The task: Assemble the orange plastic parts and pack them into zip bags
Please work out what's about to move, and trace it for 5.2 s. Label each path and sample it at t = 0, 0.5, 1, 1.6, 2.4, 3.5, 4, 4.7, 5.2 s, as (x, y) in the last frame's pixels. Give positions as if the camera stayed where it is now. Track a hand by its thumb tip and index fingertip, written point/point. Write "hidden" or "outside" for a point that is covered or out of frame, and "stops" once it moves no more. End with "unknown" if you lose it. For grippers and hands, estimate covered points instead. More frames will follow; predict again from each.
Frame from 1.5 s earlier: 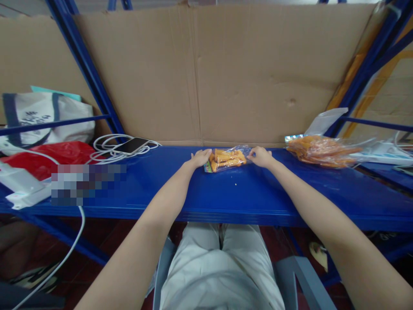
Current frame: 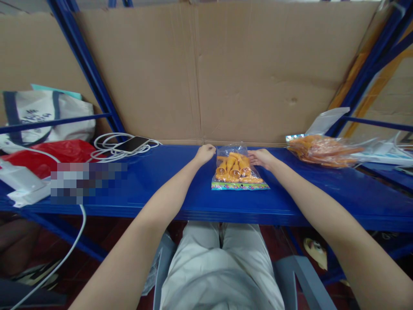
clear zip bag with colorful header: (235, 168) (231, 173) (230, 171) (230, 172) (231, 171) (230, 172) (230, 173) (221, 168) (222, 167)
bunch of orange plastic parts: (235, 169) (230, 173) (230, 171) (230, 173) (230, 172) (230, 170) (230, 171) (224, 168) (225, 167)
left hand: (214, 149)/(216, 152) (217, 155)/(215, 152) (212, 154)/(212, 154) (219, 154)/(215, 154) (218, 154)/(215, 153) (214, 158)/(218, 161) (225, 155)/(222, 158) (230, 154)/(231, 157) (231, 156)/(234, 158)
right hand: (247, 152)/(246, 154) (242, 154)/(242, 157) (245, 158)/(247, 158) (240, 152)/(246, 154) (243, 156)/(246, 155) (244, 156)/(247, 161) (240, 156)/(238, 152) (234, 165)/(240, 165) (233, 161)/(237, 163)

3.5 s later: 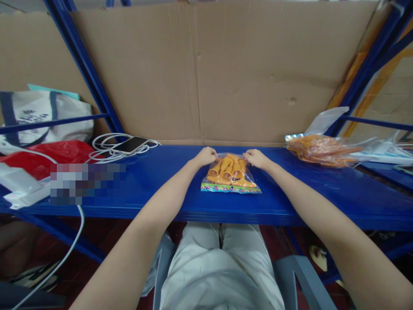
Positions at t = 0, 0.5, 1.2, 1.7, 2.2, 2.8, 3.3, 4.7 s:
clear zip bag with colorful header: (230, 172) (230, 173) (221, 168) (222, 167) (225, 167) (233, 164) (291, 116) (325, 139)
bunch of orange plastic parts: (230, 171) (230, 171) (223, 168) (225, 167) (229, 167) (237, 163) (291, 116) (325, 140)
left hand: (214, 158)/(217, 161) (225, 155)/(222, 158) (229, 154)/(230, 157) (230, 156)/(234, 158) (234, 155)/(237, 160) (235, 152)/(240, 156) (228, 146)/(231, 150) (230, 154)/(234, 156)
right hand: (243, 155)/(246, 161) (240, 156)/(238, 152) (234, 165)/(240, 165) (232, 161)/(236, 163) (236, 152)/(232, 156) (238, 152)/(235, 152) (309, 121)/(313, 115) (301, 134)/(311, 124)

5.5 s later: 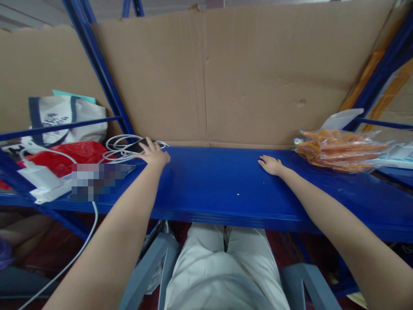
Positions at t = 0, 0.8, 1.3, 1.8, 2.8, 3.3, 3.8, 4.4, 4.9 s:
clear zip bag with colorful header: (334, 140) (334, 140) (334, 140) (334, 140) (338, 141) (337, 141) (295, 149) (253, 156) (243, 155)
bunch of orange plastic parts: (330, 140) (330, 140) (330, 140) (330, 140) (335, 141) (333, 140) (292, 148) (250, 156) (244, 154)
left hand: (171, 151)/(158, 141) (156, 154)/(142, 149) (198, 141)/(201, 140) (209, 153)/(212, 156) (209, 153)/(212, 157) (210, 153)/(212, 157) (210, 153)/(213, 157) (214, 155)/(216, 154) (224, 165)/(230, 165)
right hand: (258, 159)/(258, 157) (259, 160)/(258, 157) (260, 161)/(258, 158) (264, 164)/(260, 161) (323, 145)/(309, 140) (320, 140)/(307, 140) unknown

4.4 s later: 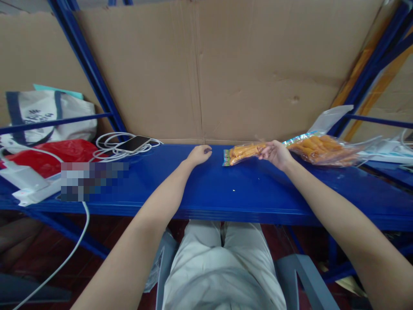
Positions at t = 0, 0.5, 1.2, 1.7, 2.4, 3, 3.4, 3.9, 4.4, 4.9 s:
clear zip bag with colorful header: (248, 152) (239, 151) (244, 149) (241, 150) (236, 149) (239, 147) (238, 145) (238, 144) (242, 148) (241, 143)
bunch of orange plastic parts: (246, 152) (240, 150) (243, 152) (240, 155) (235, 151) (239, 149) (238, 148) (237, 145) (238, 148) (234, 148)
left hand: (210, 153)/(212, 151) (220, 162)/(226, 162) (226, 153)/(230, 154) (233, 155)/(237, 155) (217, 154)/(220, 154) (226, 148)/(225, 143) (228, 138)/(229, 142) (229, 140)/(228, 141) (229, 144)/(231, 147) (225, 137)/(229, 139)
right hand: (265, 143)/(261, 148) (256, 149)/(254, 149) (262, 146)/(264, 144) (238, 160)/(234, 158) (244, 153)/(240, 152) (256, 145)/(250, 145) (251, 141)/(252, 143) (251, 142)/(255, 141) (248, 144)/(249, 143) (247, 140)/(245, 143)

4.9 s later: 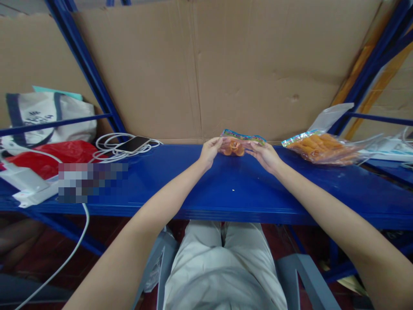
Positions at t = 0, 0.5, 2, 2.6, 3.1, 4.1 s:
clear zip bag with colorful header: (240, 142) (242, 146) (246, 136) (246, 140) (241, 141) (255, 121)
left hand: (225, 136)/(228, 139) (229, 147)/(229, 145) (230, 141)/(231, 141) (235, 152)/(235, 145) (228, 139)/(228, 138) (231, 136)/(229, 141)
right hand: (246, 139)/(244, 143) (245, 145)/(245, 146) (252, 139)/(249, 141) (251, 142)/(249, 143) (246, 146)/(244, 146) (259, 131)/(257, 132)

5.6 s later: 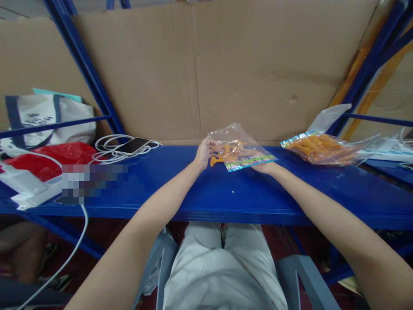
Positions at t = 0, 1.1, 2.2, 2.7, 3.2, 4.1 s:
clear zip bag with colorful header: (240, 147) (234, 155) (239, 148) (236, 144) (239, 145) (245, 157)
left hand: (214, 137)/(215, 144) (213, 143)/(207, 130) (226, 147)/(224, 146) (216, 145)/(219, 144) (220, 143)/(220, 152) (228, 148)/(229, 159)
right hand: (238, 158)/(233, 158) (250, 146)/(255, 149) (256, 142)/(262, 145) (255, 142)/(260, 145) unknown

